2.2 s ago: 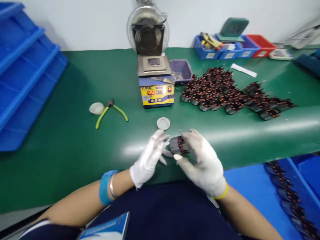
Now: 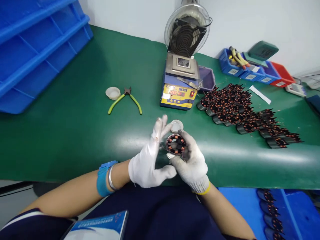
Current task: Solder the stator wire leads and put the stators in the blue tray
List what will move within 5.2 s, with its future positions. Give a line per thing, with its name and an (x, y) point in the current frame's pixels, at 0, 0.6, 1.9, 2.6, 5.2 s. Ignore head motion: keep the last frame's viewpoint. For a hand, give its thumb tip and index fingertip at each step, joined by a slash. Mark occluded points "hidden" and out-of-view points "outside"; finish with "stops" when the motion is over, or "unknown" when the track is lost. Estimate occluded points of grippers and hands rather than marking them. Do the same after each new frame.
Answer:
copper-wound stator: (176, 145) (187, 145) (188, 129) (183, 123) outside
left hand: (176, 170)/(164, 120) (168, 126)/(165, 137) (165, 121)/(161, 129) (164, 121)/(161, 127) (166, 127)/(161, 125)
right hand: (168, 153)/(177, 131) (185, 152)/(189, 133) (186, 136)/(187, 121) (183, 124)/(177, 117) outside

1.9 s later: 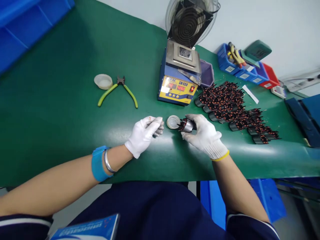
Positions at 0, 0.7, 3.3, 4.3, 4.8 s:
copper-wound stator: (186, 125) (182, 119) (262, 234) hidden hidden
copper-wound stator: (214, 115) (214, 115) (214, 115) (162, 144) (160, 140)
left hand: (166, 118)/(161, 125) (166, 118)/(160, 124) (166, 123)/(159, 121) (187, 157)/(179, 142) (174, 137)/(172, 133)
right hand: (184, 132)/(185, 117) (182, 121)/(176, 113) (256, 221)/(265, 225) (175, 161)/(180, 142) (179, 149)/(176, 150)

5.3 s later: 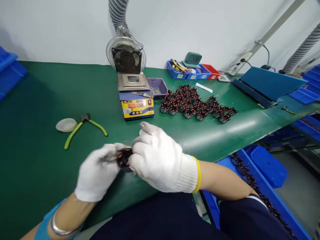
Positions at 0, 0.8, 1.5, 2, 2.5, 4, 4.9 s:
copper-wound stator: (125, 158) (138, 159) (156, 152) (160, 147) (160, 131) (138, 62) (197, 89)
left hand: (121, 144)/(114, 154) (142, 171)/(122, 136) (121, 170)/(111, 180) (112, 144)/(111, 153) (125, 141)/(125, 149) (122, 139)/(123, 146) (124, 139)/(124, 143)
right hand: (130, 159)/(134, 161) (131, 172)/(133, 148) (147, 159)/(144, 142) (149, 151)/(152, 136) (156, 140)/(153, 126) (136, 66)/(134, 64) (182, 92)/(189, 76)

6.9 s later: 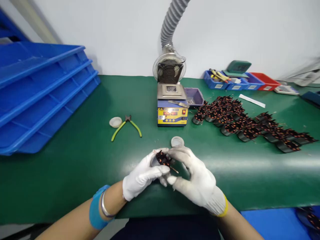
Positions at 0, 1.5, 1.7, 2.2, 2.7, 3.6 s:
copper-wound stator: (161, 160) (160, 175) (168, 165) (171, 172) (187, 171) (186, 174)
left hand: (171, 168)/(172, 154) (145, 144)/(143, 160) (165, 176)/(169, 173) (173, 193)/(168, 154) (159, 173)/(146, 189) (143, 149)/(141, 162)
right hand: (167, 172)/(165, 155) (158, 177)/(152, 180) (167, 176)/(161, 178) (165, 180)/(163, 157) (182, 178)/(177, 157) (182, 180)/(176, 159)

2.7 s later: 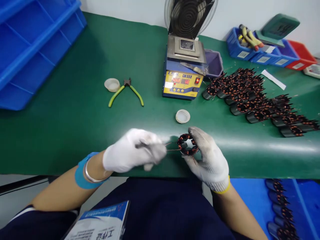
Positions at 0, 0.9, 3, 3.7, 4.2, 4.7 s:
copper-wound stator: (188, 144) (186, 146) (211, 21) (223, 17) (315, 216) (284, 214)
left hand: (169, 142)/(151, 157) (152, 114)/(147, 130) (173, 120)/(169, 124) (175, 121)/(169, 126) unknown
right hand: (186, 150)/(188, 129) (186, 151)/(185, 131) (204, 24)/(212, 11) (226, 0)/(223, 17) (301, 201)/outside (281, 204)/(295, 214)

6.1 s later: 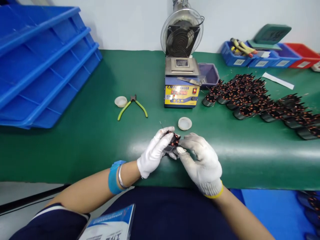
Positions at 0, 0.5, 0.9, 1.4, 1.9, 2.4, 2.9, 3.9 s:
copper-wound stator: (171, 143) (163, 163) (168, 149) (165, 140) (180, 162) (190, 153) (202, 131) (193, 118)
left hand: (172, 133)/(174, 129) (172, 126)/(176, 148) (163, 120)/(173, 140) (179, 151)/(163, 126) (185, 174)/(193, 146) (177, 143)/(171, 147) (164, 123)/(161, 130) (171, 130)/(170, 134)
right hand: (179, 148)/(178, 147) (171, 154)/(170, 156) (175, 145)/(173, 149) (188, 150)/(189, 140) (179, 164)/(175, 146) (190, 159)/(192, 143) (195, 139)/(203, 126) (196, 124)/(191, 111)

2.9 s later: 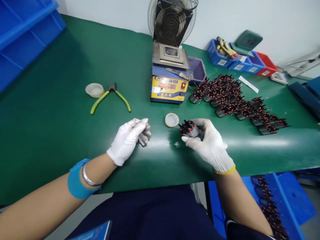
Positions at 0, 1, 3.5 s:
copper-wound stator: (189, 129) (181, 115) (271, 196)
left hand: (151, 120)/(147, 128) (158, 128)/(156, 132) (162, 130)/(154, 123)
right hand: (183, 138)/(190, 124) (183, 121)/(178, 108) (263, 187)/(276, 194)

